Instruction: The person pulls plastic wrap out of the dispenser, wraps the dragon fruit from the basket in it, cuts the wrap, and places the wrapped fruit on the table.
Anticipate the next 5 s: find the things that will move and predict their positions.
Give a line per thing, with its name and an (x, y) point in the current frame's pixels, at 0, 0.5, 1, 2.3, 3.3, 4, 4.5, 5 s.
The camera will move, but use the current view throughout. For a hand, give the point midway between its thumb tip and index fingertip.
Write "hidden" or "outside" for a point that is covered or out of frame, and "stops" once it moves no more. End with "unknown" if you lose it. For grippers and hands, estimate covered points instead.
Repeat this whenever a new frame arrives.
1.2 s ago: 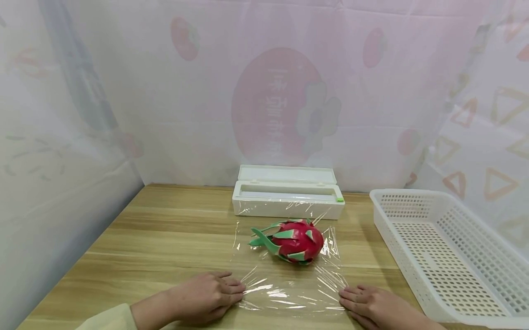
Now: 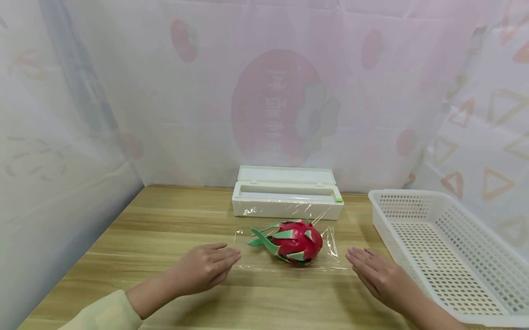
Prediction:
clear plastic wrap sheet: (289, 247) (289, 237) stops
left hand: (229, 260) (227, 245) (228, 235) (250, 235) (267, 255) (267, 255) unknown
right hand: (343, 263) (340, 243) (334, 230) (328, 233) (327, 227) (322, 242) (305, 246) (300, 243)

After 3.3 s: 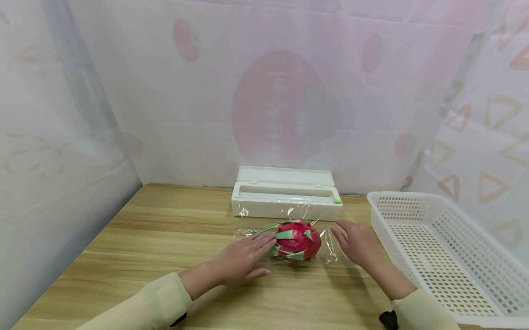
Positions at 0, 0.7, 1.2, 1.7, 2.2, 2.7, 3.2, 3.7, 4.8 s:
red dragon fruit with green leaves: (293, 241) (293, 241) (291, 240) (291, 240) (291, 237) (290, 232) stops
clear plastic wrap sheet: (288, 237) (288, 236) (287, 235) (288, 235) (288, 232) (288, 228) stops
right hand: (325, 227) (321, 242) (304, 247) (299, 243) (298, 239) (294, 234) (291, 230) stops

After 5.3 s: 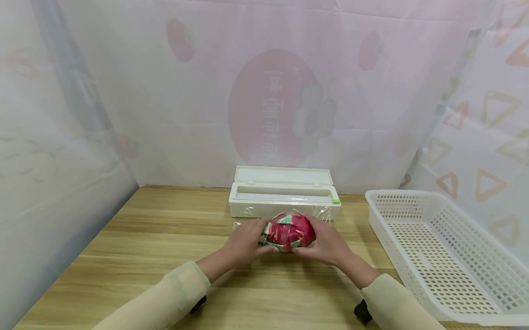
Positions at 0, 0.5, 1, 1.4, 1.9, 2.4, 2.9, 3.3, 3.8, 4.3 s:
left hand: (268, 234) (268, 231) (269, 230) (269, 232) (267, 232) (264, 231) (264, 229) (264, 226) (263, 225) (261, 215)
right hand: (288, 231) (289, 230) (291, 234) (289, 235) (289, 235) (288, 236) (285, 233) (289, 230) (289, 227) (294, 219)

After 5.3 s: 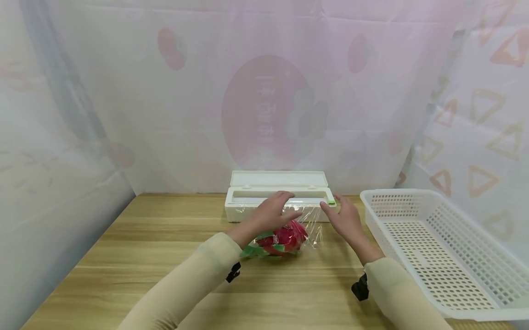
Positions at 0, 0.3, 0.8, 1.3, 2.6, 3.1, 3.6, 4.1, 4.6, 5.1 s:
left hand: (291, 204) (305, 205) (314, 201) (320, 203) (322, 204) (322, 202) (320, 201) (317, 200) (309, 202) (303, 200)

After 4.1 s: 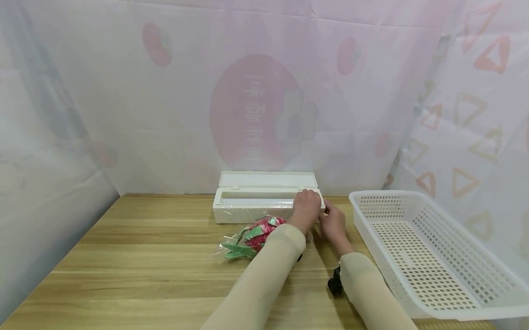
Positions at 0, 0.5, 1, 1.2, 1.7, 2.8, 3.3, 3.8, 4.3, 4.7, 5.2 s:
small green cutter slider: hidden hidden hidden hidden hidden (275, 203) (270, 202) (255, 202) (249, 203) (246, 203) (242, 203)
left hand: (307, 201) (299, 203) (293, 201) (292, 199) (286, 200) (263, 203) (257, 203) (242, 202) (238, 202) (234, 202) (232, 203)

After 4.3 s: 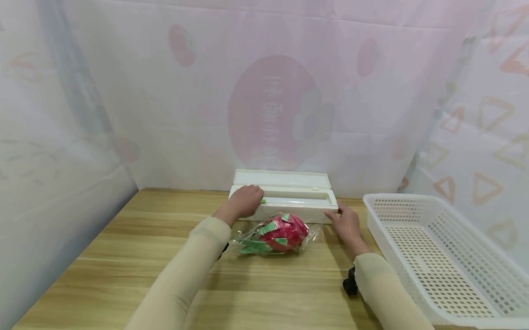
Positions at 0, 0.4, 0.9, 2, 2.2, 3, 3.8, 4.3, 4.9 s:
small green cutter slider: (263, 202) (260, 202) (256, 202) (240, 201) (239, 201) (234, 200) stops
left hand: (252, 200) (248, 201) (247, 201) (231, 200) (230, 200) (224, 200) stops

